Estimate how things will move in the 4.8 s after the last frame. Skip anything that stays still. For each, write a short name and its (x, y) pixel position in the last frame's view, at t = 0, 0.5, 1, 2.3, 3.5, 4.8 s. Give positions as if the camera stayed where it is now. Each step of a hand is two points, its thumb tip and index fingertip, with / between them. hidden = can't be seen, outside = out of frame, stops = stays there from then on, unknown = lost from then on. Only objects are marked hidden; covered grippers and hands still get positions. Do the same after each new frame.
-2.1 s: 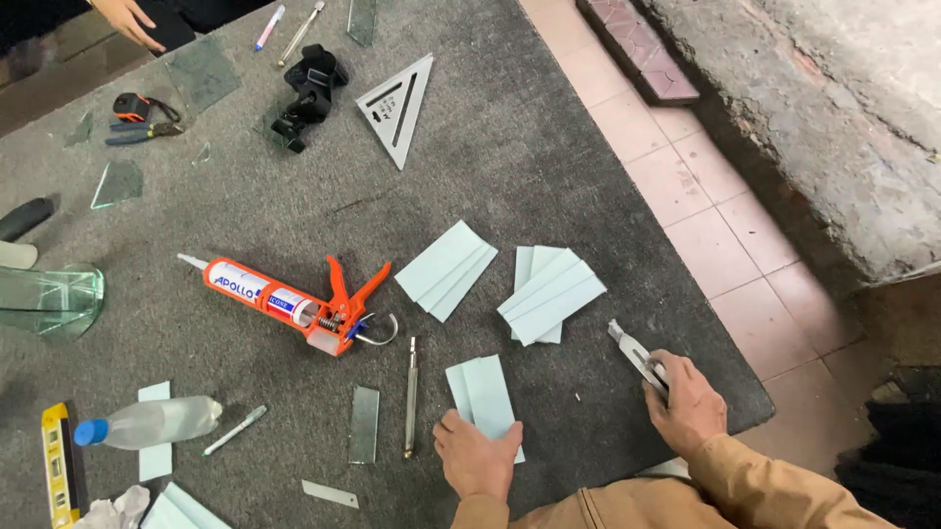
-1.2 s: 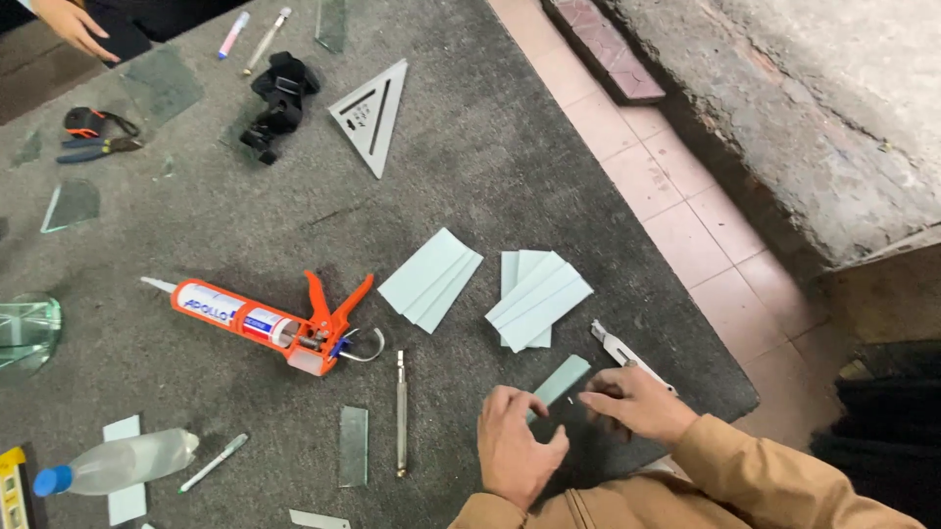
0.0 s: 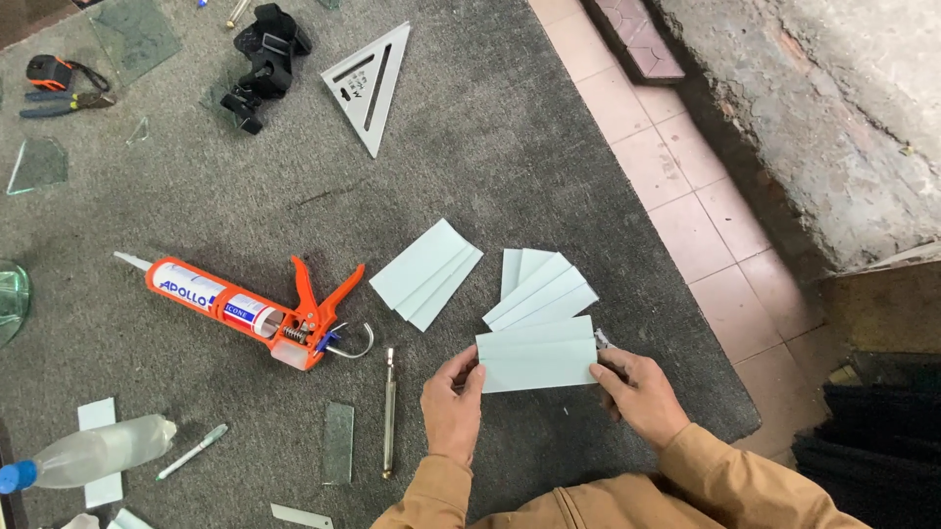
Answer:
narrow stepped stack of pale glass strips: (537, 356) (541, 361) (541, 345) (541, 344) (535, 325) (543, 338)
left hand: (481, 374)/(477, 352) (490, 393)/(483, 370) (491, 370)/(488, 352) (483, 364)/(480, 347) (481, 337)/(481, 324) (484, 342)/(485, 327)
right hand: (598, 372)/(583, 366) (604, 369)/(592, 362) (602, 351)/(597, 349) (601, 367)/(596, 362) (594, 348)/(589, 345) (596, 370)/(594, 369)

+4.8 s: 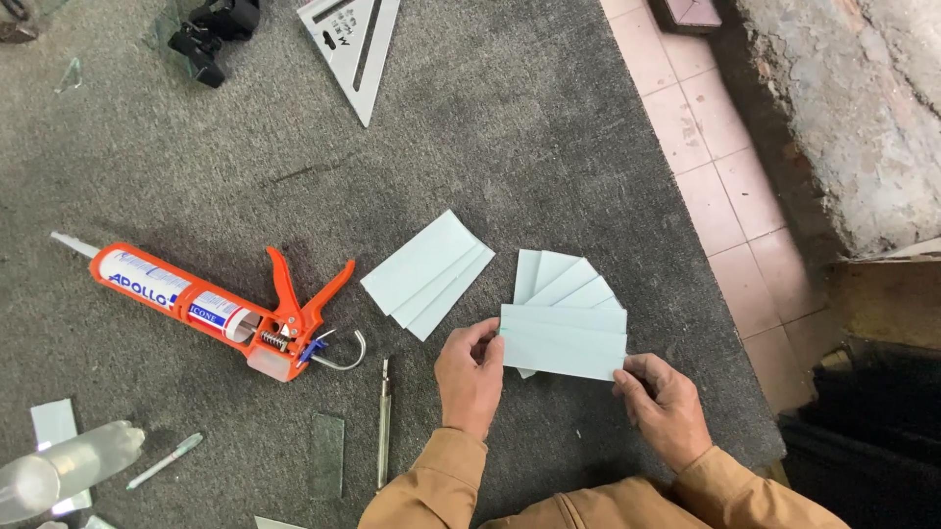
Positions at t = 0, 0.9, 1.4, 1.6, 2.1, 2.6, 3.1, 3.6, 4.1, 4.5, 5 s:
narrow stepped stack of pale glass strips: (563, 341) (563, 337) (564, 335) (566, 334) (570, 329) (558, 336) (559, 333) (562, 328) (564, 322) (562, 321) (561, 310)
left hand: (498, 345)/(498, 327) (481, 343)/(488, 328) (494, 365)/(489, 341) (499, 363)/(490, 338) (475, 349)/(496, 333) (484, 352)/(494, 336) (483, 350)/(493, 337) (475, 354)/(482, 330) (476, 358)/(484, 329) (488, 353)/(486, 327) (509, 345)/(500, 320)
right hand: (620, 377)/(616, 374) (625, 369)/(618, 367) (623, 365)/(616, 363) (623, 365)/(616, 355) (624, 364)/(618, 353) (617, 373)/(610, 362) (619, 371)/(611, 360) (618, 362)/(611, 353) (619, 358)/(613, 347) (620, 359)/(613, 347) (628, 354)/(619, 347)

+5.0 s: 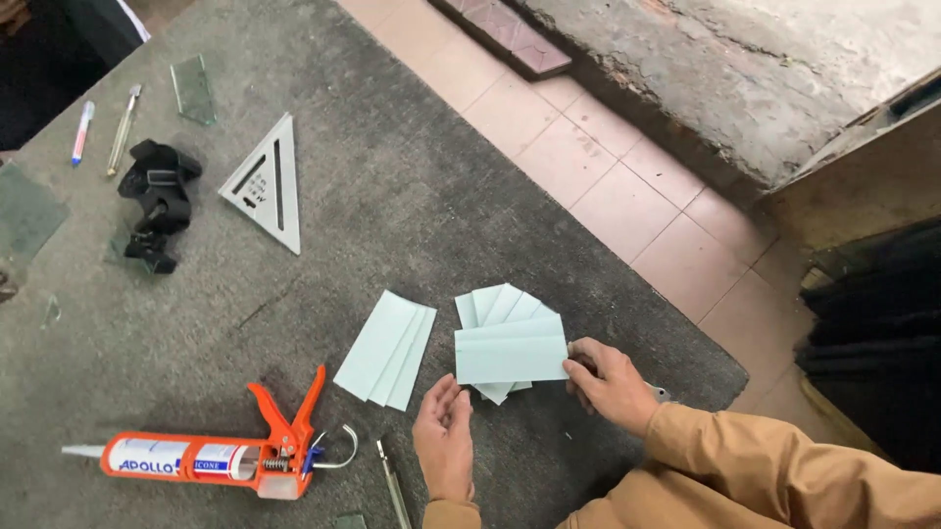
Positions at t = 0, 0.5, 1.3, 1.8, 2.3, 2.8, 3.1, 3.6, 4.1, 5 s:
silver utility knife: (660, 394) (660, 394) (591, 380) (621, 400) (641, 397) (650, 392) stops
fanned stack of three pale glass strips: (387, 348) (387, 348) (387, 348) (387, 348) (378, 348) (376, 359) (375, 386) outside outside (502, 405)
left hand: (464, 399)/(454, 381) (461, 398)/(447, 379) (452, 424)/(439, 402) outside/(435, 517) (371, 390)/(317, 349) (367, 391)/(336, 379) (351, 418)/(341, 407) outside outside/(481, 504) (444, 396)/(446, 378)
right hand: (570, 366)/(563, 363) (566, 368)/(558, 363) (597, 389)/(610, 358) (631, 428)/(653, 423) (640, 411)/(664, 412) (642, 402)/(665, 402) (636, 404)/(661, 407) (599, 483)/(578, 450) (612, 518)/(587, 506) (545, 460)/(541, 444)

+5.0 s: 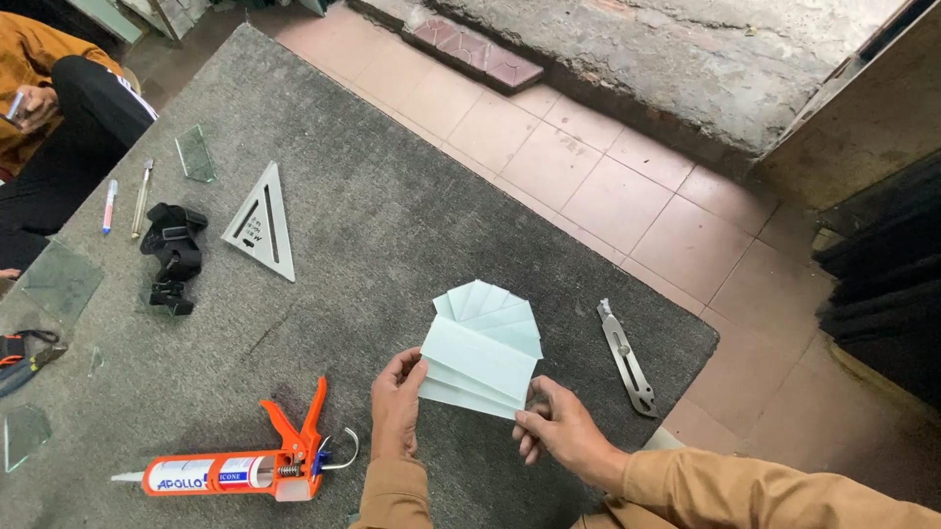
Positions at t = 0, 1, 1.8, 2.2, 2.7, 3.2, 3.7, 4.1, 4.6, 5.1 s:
fanned stack of three pale glass strips: (476, 369) (479, 338) (480, 334) (482, 335) (482, 333) (482, 333) (481, 331) (485, 338) (478, 339) (487, 338)
left hand: (424, 367)/(427, 352) (419, 306)/(438, 316) (415, 296)/(440, 311) (408, 299)/(441, 312) (405, 319)/(437, 325) (412, 323)/(436, 330) (434, 351)/(431, 333) (449, 450)/(436, 431) (430, 390)/(416, 373) (442, 358)/(437, 336)
right hand: (519, 413)/(517, 400) (516, 394)/(513, 394) (516, 386)/(517, 390) (521, 386)/(521, 389) (520, 383)/(521, 390) (515, 375)/(518, 387) (519, 366)/(518, 383) (525, 377)/(527, 391) (516, 381)/(517, 396) (523, 386)/(526, 397)

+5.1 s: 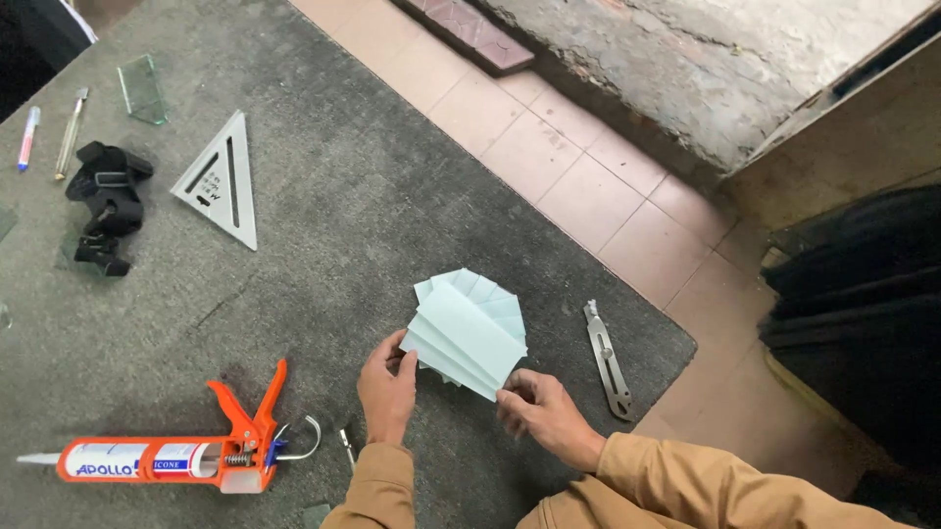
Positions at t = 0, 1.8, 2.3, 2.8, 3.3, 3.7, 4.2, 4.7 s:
silver utility knife: (607, 360) (607, 360) (605, 362) (603, 365) (647, 451) (553, 497) outside outside
fanned stack of three pale glass strips: (463, 341) (475, 343) (478, 427) (481, 501) (490, 506) (487, 498) (484, 515) (485, 507)
left hand: (412, 359)/(407, 334) (482, 485)/(480, 475) unknown
right hand: (500, 395)/(501, 405) (515, 372)/(516, 377) unknown

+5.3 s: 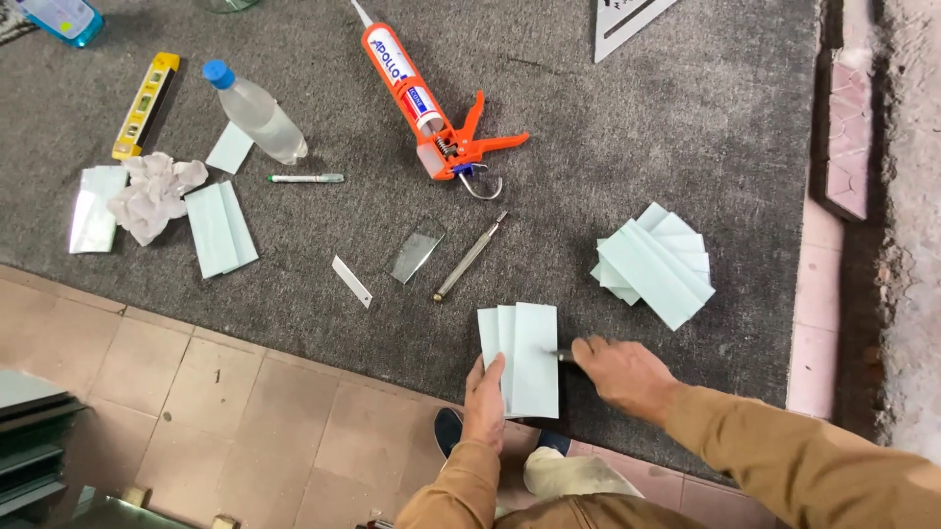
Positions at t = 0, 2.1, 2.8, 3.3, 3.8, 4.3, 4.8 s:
silver utility knife: (578, 357) (240, 297) (272, 314) (278, 330) (287, 337) (315, 339) (322, 367)
fanned stack of three pale glass strips: (520, 359) (535, 344) stops
crumpled white tissue: (154, 194) (88, 185) (170, 254) (237, 273) (186, 262) (262, 290) (259, 310)
left hand: (496, 358)/(490, 351) (146, 231)/(137, 209) (168, 320)/(227, 265) (253, 294)/(273, 278) (191, 264)/(202, 254) (273, 317)/(292, 294) (276, 336)/(293, 309)
right hand: (598, 355)/(587, 341) (222, 310)/(223, 337) (266, 305)/(253, 333) (271, 336)/(277, 334) (283, 355)/(294, 372) (297, 347)/(313, 346) (304, 369)/(327, 338)

